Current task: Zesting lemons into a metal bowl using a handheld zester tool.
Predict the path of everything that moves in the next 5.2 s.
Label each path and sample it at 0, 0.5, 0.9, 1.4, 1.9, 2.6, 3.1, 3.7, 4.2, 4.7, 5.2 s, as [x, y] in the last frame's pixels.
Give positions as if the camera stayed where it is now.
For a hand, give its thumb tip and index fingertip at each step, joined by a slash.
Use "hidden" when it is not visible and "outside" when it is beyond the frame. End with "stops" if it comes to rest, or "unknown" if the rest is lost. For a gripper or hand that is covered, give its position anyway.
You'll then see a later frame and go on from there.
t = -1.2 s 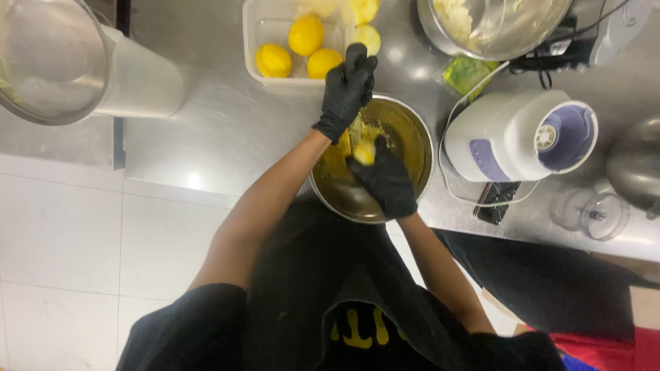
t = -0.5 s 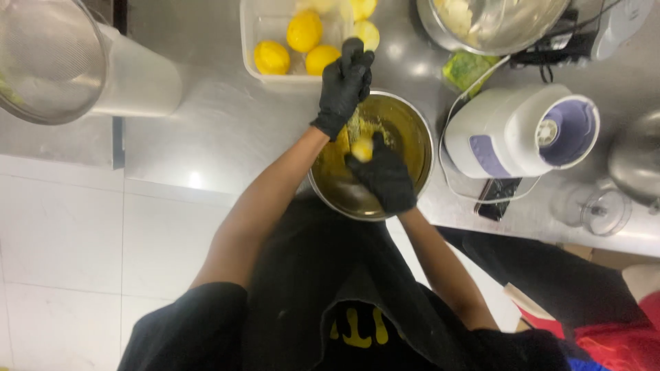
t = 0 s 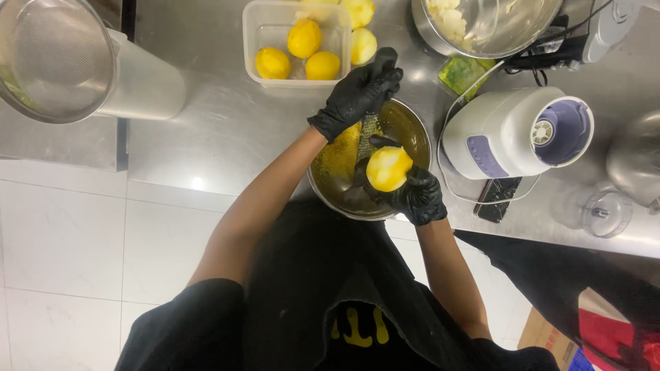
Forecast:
partly zested lemon: [388, 169] [415, 154] [417, 145] [386, 150] [378, 152] [339, 117] [335, 124] [336, 126] [341, 157] [329, 119] [333, 162]
black-handled metal zester: [371, 115] [378, 114] [378, 114] [378, 114] [315, 103] [306, 107] [305, 96] [298, 104] [288, 102] [292, 94] [289, 101]
metal bowl with lemon zest: [369, 158] [369, 158] [364, 152] [328, 146] stops
left hand: [392, 80]/[395, 77] [373, 156]/[371, 129] [314, 137]/[308, 125] [349, 121]/[342, 85] [348, 56]/[349, 49] [346, 49]/[343, 33] [342, 47]/[340, 39] [338, 49]/[337, 50] [329, 46]/[327, 43] [331, 47]/[330, 42] [327, 51]/[324, 46]
right hand: [407, 177]/[398, 162] [410, 158]/[422, 135] [414, 142]/[433, 124] [391, 136]/[396, 128] [387, 145]/[377, 131] [323, 128]/[344, 97] [322, 134]/[339, 106] [321, 143]/[337, 114] [327, 161]/[344, 135] [317, 139]/[334, 110] [320, 166]/[334, 141]

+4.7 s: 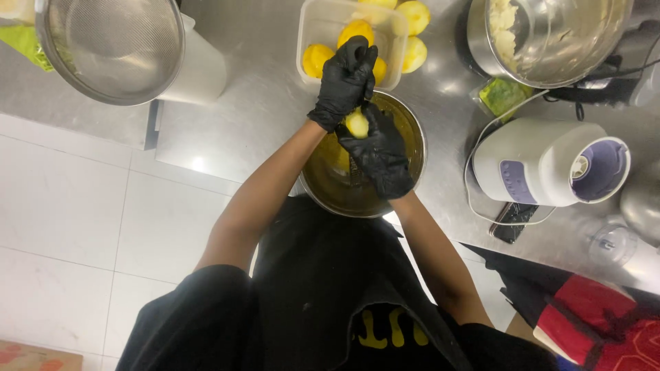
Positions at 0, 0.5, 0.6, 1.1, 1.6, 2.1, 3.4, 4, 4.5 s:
partly zested lemon: [357, 124] [354, 167] [355, 139] [354, 167] [372, 156] [383, 156] [361, 145] [362, 152] [357, 154]
right hand: [341, 141]/[363, 115] [340, 169]/[357, 146] [340, 151]/[357, 126] [342, 166]/[361, 139] [365, 157]/[372, 132] [396, 160]/[386, 117] [347, 157]/[359, 138] [349, 160]/[366, 131] [346, 160]/[363, 125]

